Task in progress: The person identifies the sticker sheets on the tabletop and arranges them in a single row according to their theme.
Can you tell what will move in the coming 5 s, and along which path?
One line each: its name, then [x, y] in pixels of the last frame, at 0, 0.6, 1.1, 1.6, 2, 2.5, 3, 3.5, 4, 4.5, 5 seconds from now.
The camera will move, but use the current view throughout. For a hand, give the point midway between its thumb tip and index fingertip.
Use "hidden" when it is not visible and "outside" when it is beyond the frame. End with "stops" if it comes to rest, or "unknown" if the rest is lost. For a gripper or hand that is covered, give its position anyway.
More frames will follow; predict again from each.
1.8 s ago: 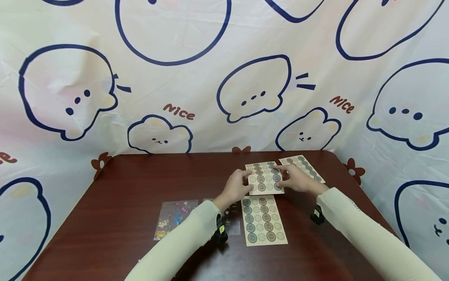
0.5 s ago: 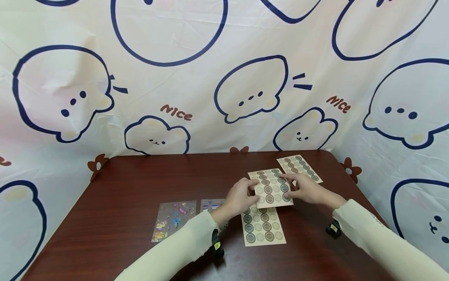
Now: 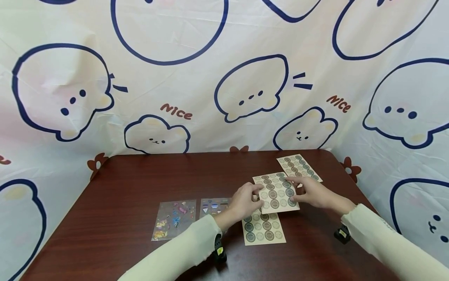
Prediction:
cream sticker sheet with round seals: [276, 192] [282, 197] [289, 201] [294, 207] [296, 208] [300, 213] stops
left hand: [259, 194] [266, 198] [272, 202] [278, 208] [280, 209] [282, 213] [283, 216] [281, 224] [279, 225] [281, 222] [282, 221]
right hand: [282, 188] [289, 193] [296, 197] [300, 203] [302, 204] [305, 210] [304, 214] stops

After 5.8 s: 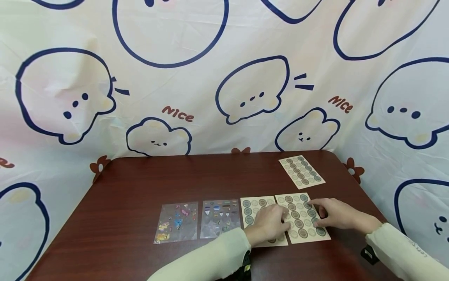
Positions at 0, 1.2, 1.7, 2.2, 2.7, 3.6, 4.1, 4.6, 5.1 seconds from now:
cream sticker sheet with round seals: [302, 172] [302, 172] [302, 172] [302, 171] [302, 172] [293, 174] [284, 174] [277, 176] [273, 176]
left hand: [283, 222] [276, 188] [270, 182] [270, 182] [269, 183] [261, 179] [258, 178] stops
right hand: [305, 214] [309, 183] [312, 177] [314, 174] [313, 176] [300, 179] [291, 179] [283, 180] [278, 177]

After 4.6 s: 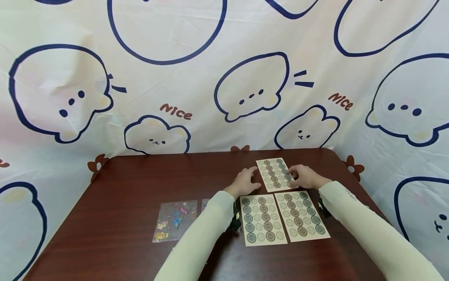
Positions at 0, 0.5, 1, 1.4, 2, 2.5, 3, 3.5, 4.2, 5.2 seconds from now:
right hand: [283, 179] [277, 175] [272, 176] stops

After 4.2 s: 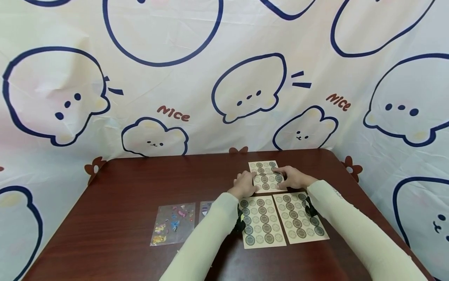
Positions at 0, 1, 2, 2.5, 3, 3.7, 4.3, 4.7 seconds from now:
cream sticker sheet with round seals: [267, 176] [268, 177] [268, 176] [271, 177] [274, 179] [283, 186] [291, 189] [294, 191]
left hand: [254, 179] [254, 177] [255, 177] [257, 178] [261, 181] [268, 186] [276, 190] [279, 194]
right hand: [269, 178] [270, 176] [270, 174] [273, 174] [278, 175] [286, 181] [295, 183] [298, 185]

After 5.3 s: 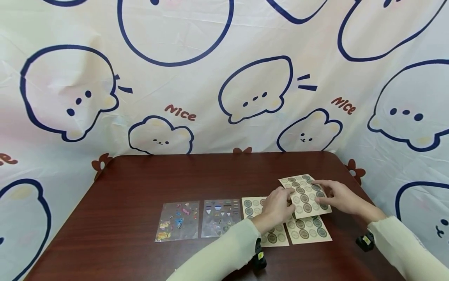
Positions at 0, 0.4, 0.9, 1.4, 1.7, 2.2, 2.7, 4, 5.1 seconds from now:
cream sticker sheet with round seals: [305, 196] [307, 196] [312, 199] [318, 200] [320, 202] [326, 205] [332, 206] [336, 210] [338, 213]
left hand: [289, 198] [291, 198] [297, 200] [301, 202] [304, 203] [310, 207] [317, 212] [322, 225] [322, 226]
right hand: [308, 190] [311, 191] [316, 193] [321, 195] [323, 197] [330, 200] [337, 202] [340, 208] [342, 212]

